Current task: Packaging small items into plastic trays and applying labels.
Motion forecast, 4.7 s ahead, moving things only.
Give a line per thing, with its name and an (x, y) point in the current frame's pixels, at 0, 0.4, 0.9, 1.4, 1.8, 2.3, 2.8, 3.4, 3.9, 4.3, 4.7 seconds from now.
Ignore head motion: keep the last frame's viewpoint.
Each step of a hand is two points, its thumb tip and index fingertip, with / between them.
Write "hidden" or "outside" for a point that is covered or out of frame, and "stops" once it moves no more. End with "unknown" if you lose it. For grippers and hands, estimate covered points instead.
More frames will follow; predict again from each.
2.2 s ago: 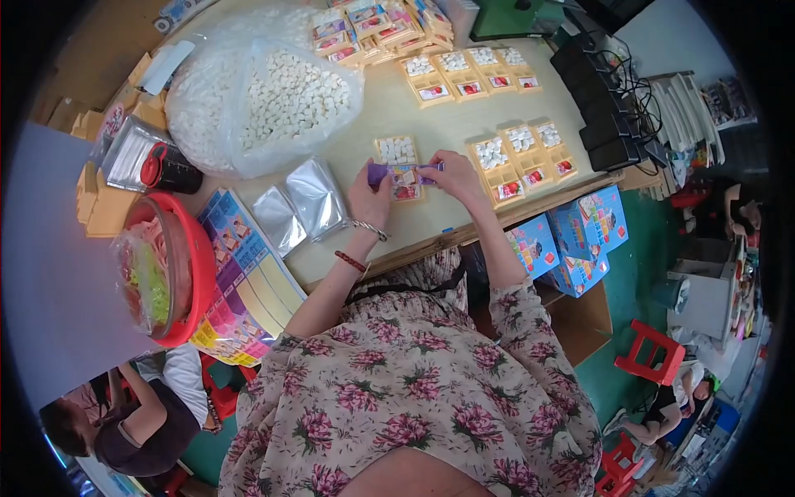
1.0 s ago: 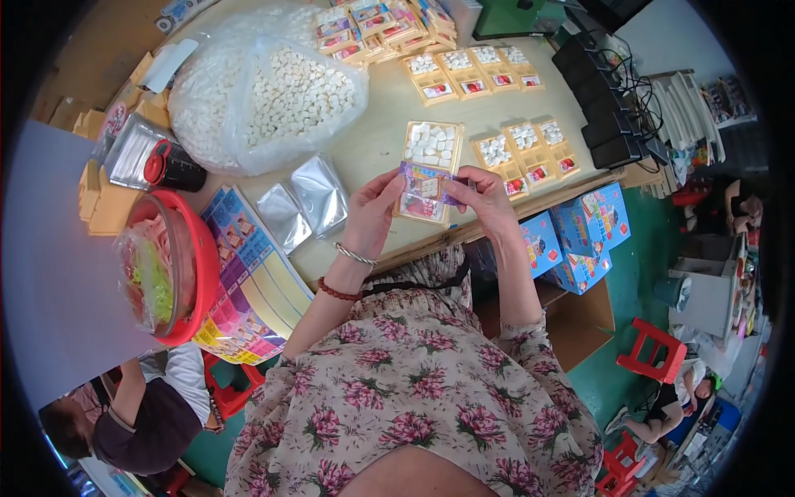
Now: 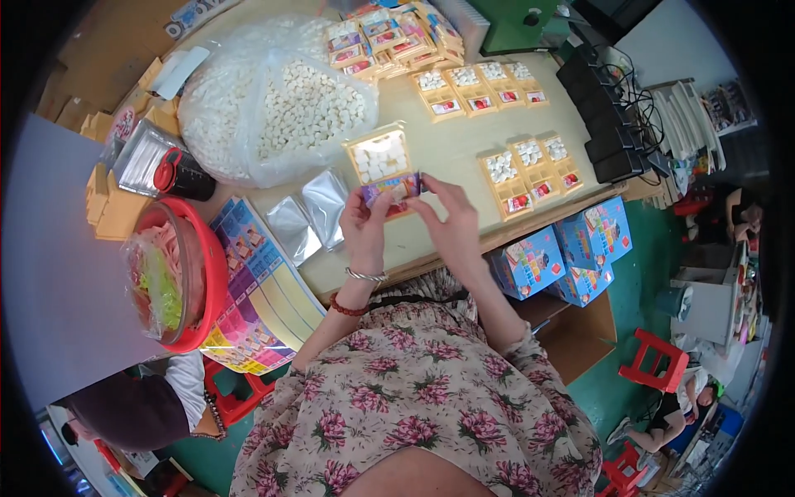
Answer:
yellow tray of white pieces: (384, 170) (375, 170) (381, 38) hidden hidden hidden hidden hidden hidden hidden hidden
purple label strip: (391, 190) (382, 191) (380, 41) hidden hidden hidden hidden hidden hidden hidden hidden
thick stack of clear plastic covers: (325, 206) (325, 206) (325, 206) (325, 206) (325, 206) (338, 207) (343, 207) (338, 209) (345, 186) (333, 189) (333, 189)
thin stack of clear plastic covers: (293, 230) (293, 230) (293, 230) (293, 230) (293, 230) (298, 211) (334, 209) (338, 207) (348, 181) hidden hidden
left hand: (384, 191)/(380, 186) (367, 185)/(374, 177) (335, 202)/(336, 184) (303, 284)/(308, 277) (297, 248)/(281, 243) (310, 215)/(280, 210) (321, 205)/(312, 201) (328, 195)/(319, 187) (342, 168)/(328, 159) (315, 192)/(307, 186) (299, 349)/(309, 345)
right hand: (422, 197)/(430, 175) (392, 199)/(390, 187) (383, 30)/(400, 24) (343, 111)/(345, 106) (354, 202)/(358, 179) (349, 209)/(363, 180) (368, 189)/(368, 182) (354, 208)/(366, 188) (362, 183)/(375, 160) (371, 172)/(382, 148) (322, 268)/(319, 265)

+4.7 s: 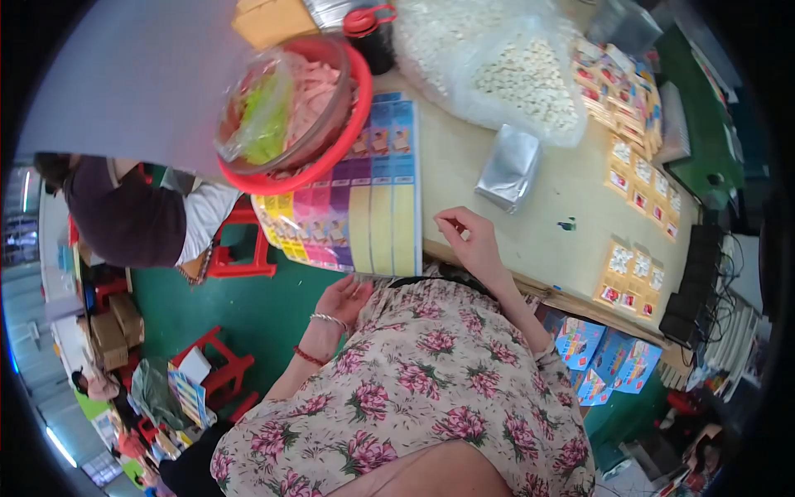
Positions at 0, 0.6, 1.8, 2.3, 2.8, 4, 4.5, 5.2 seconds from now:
purple label strip: hidden hidden (400, 127) (446, 202) (508, 174) (511, 179) (579, 261) (582, 269)
clear plastic cover: hidden hidden hidden hidden hidden (520, 168) (583, 254) (583, 263)
left hand: (350, 265)/(360, 267) (350, 247)/(353, 246) (350, 286)/(356, 299) (444, 175)/(455, 167) (483, 154)/(478, 138) (494, 163)/(483, 139) (567, 244)/(568, 207) (572, 255)/(574, 225)
right hand: (447, 219)/(445, 214) (353, 245)/(345, 237) (441, 142)/(440, 138) (494, 246)/(495, 227) (529, 188)/(538, 185) (530, 192)/(533, 191) (591, 279)/(591, 273) (597, 287)/(594, 286)

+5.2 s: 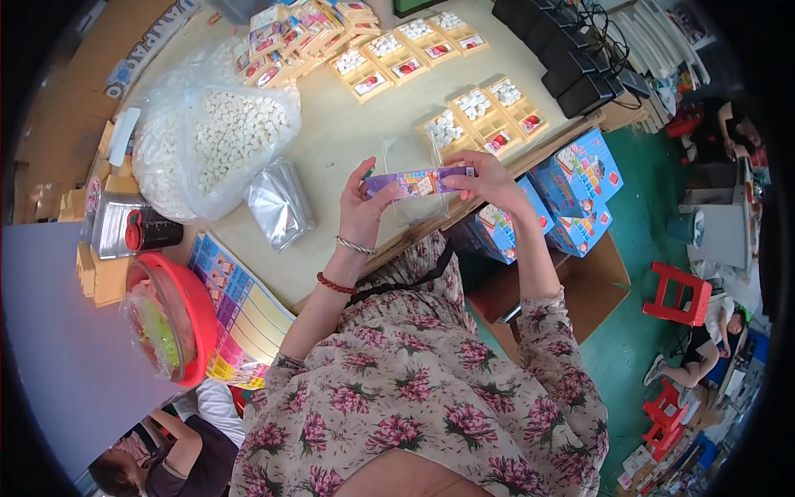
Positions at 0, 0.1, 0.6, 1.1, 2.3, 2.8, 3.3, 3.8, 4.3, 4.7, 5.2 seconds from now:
yellow tray of white pieces: (448, 137) (448, 137) (457, 144) (430, 154) (394, 165) (390, 158) (384, 169) (379, 174) (364, 190) (350, 204) (318, 182)
purple label strip: (419, 183) (423, 184) (458, 146) (427, 158) (392, 167) (389, 162) (386, 174) (381, 179) (370, 199) (363, 209) (332, 194)
clear plastic cover: (414, 178) (419, 179) (456, 142) (428, 153) (395, 163) (391, 156) (386, 166) (381, 171) (367, 188) (352, 201) (321, 180)
left hand: (394, 187)/(376, 161) (398, 186)/(383, 161) (445, 159)/(426, 149) (415, 164)/(386, 153) (378, 179)/(339, 158) (371, 174)/(329, 153) (363, 187)/(354, 160) (352, 190)/(344, 171) (355, 200)/(362, 187) (347, 213)/(352, 203) (324, 199)/(319, 188)
right hand: (446, 179)/(449, 178) (448, 177)/(449, 175) (475, 134)/(479, 134) (445, 151)/(454, 153) (412, 162)/(421, 170) (412, 156)/(422, 163) (409, 167)/(412, 170) (410, 172)/(402, 169) (389, 188)/(395, 193) (387, 206)/(390, 164) (363, 197)/(365, 174)

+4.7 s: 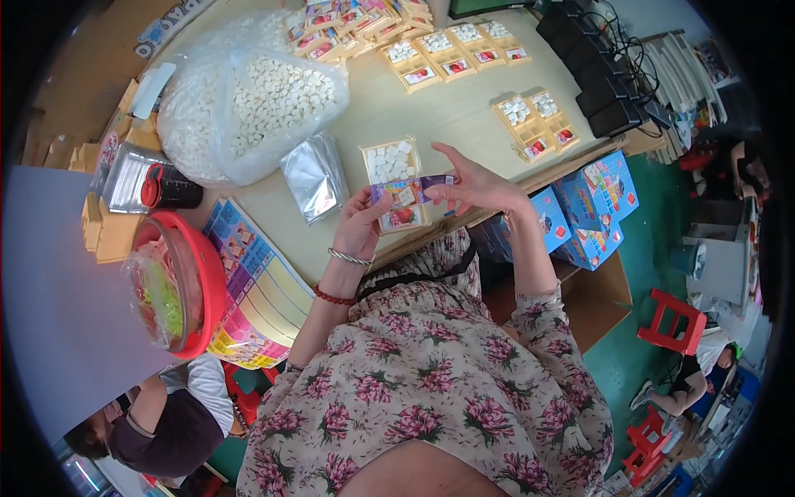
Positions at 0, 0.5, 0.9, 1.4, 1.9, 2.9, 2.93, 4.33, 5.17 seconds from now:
yellow tray of white pieces: (395, 185) (371, 158) (379, 160) (352, 109) (386, 1) hidden hidden hidden hidden
purple label strip: (405, 193) (380, 173) (388, 176) (360, 122) (388, 6) hidden hidden hidden hidden
clear plastic cover: (395, 184) (371, 156) (379, 158) (351, 108) (386, 1) hidden hidden hidden hidden
left hand: (389, 195)/(394, 186) (370, 176)/(366, 165) (377, 178)/(374, 164) (352, 124)/(350, 115) (334, 137)/(338, 122) (278, 323)/(265, 325) (274, 330)/(261, 335) (253, 331)/(251, 325) (259, 252)/(272, 231)
right hand: (432, 193)/(435, 154) (412, 180)/(417, 157) (397, 179)/(394, 166) (381, 121)/(377, 120) outside (347, 172)/(343, 171) (342, 191)/(338, 190) (246, 339)/(242, 336) (335, 264)/(316, 246)

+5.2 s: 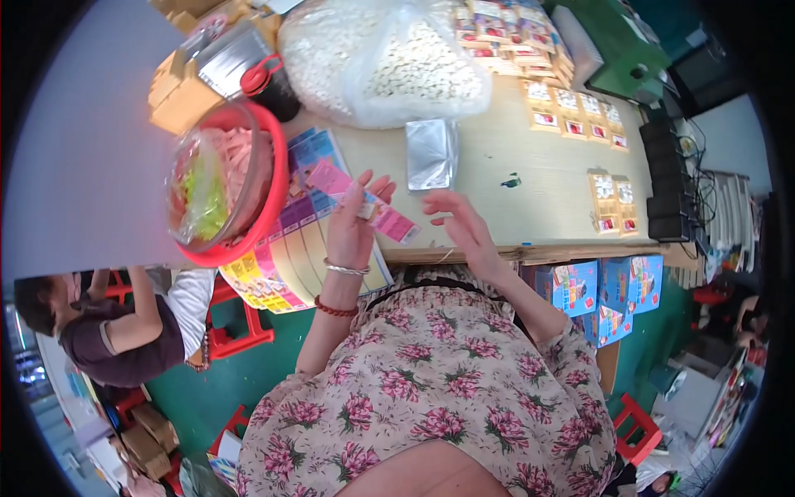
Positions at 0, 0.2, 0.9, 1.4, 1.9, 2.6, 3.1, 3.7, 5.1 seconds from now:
pink label strip: (363, 201) (414, 185) (421, 164) (421, 166) (428, 161) (431, 158) (434, 162) (431, 161) (430, 170)
left hand: (353, 191)/(369, 179) (403, 168)/(417, 157) (407, 157)/(395, 156) (405, 162)/(397, 159) (415, 155)/(407, 152) (411, 152)/(409, 152) (431, 174)/(371, 143) (417, 169)/(383, 132) (420, 178)/(420, 173)
right hand: (434, 238)/(425, 213) (448, 200)/(447, 195) (444, 160)/(461, 165) (442, 160)/(458, 166) (451, 157)/(468, 164) (455, 158)/(466, 162) (461, 160)/(469, 163) (458, 162)/(463, 164) (454, 183)/(461, 188)

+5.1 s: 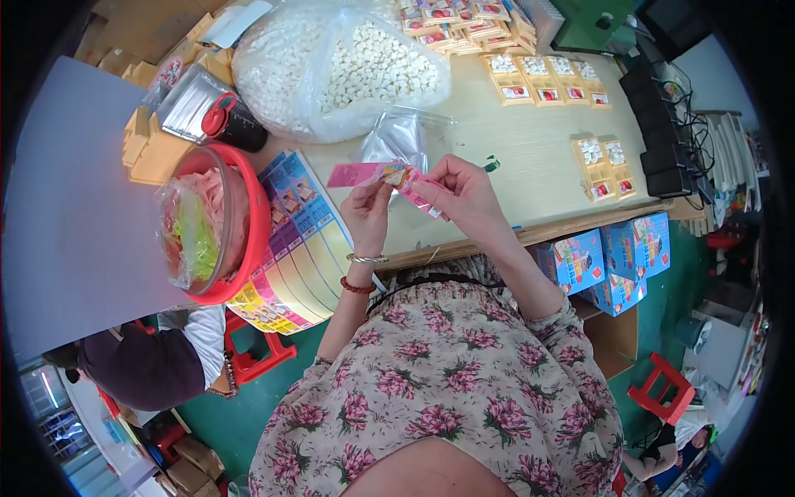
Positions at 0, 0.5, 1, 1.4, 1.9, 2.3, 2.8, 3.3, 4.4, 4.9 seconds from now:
yellow tray of white pieces: (594, 169) (594, 169) (594, 169) (594, 169) (594, 169) (594, 169) (594, 169) (594, 169) (590, 167) (535, 158)
pink label strip: (394, 176) (394, 175) (385, 182) (390, 179) (415, 172) (401, 197) (406, 175) (395, 151) (499, 168) (469, 169)
clear plastic cover: (420, 152) (420, 151) (418, 155) (421, 153) (439, 139) (410, 159) (421, 168) (412, 139) (514, 160) (481, 156)
left hand: (389, 184)/(388, 180) (397, 191)/(396, 188) (381, 192)/(379, 186) (381, 185)/(370, 180) (400, 186)/(392, 178) (396, 196)/(391, 197) (395, 191)/(390, 185) (388, 181)/(388, 162) (499, 175)/(495, 170) (466, 172)/(464, 160)
right hand: (417, 187)/(426, 189) (426, 187)/(435, 184) (421, 199)/(425, 191) (428, 199)/(422, 176) (459, 139)/(464, 105) (450, 193)/(433, 187) (471, 121)/(480, 97) (428, 189)/(427, 195) (587, 189)/(596, 180) (519, 181)/(534, 170)

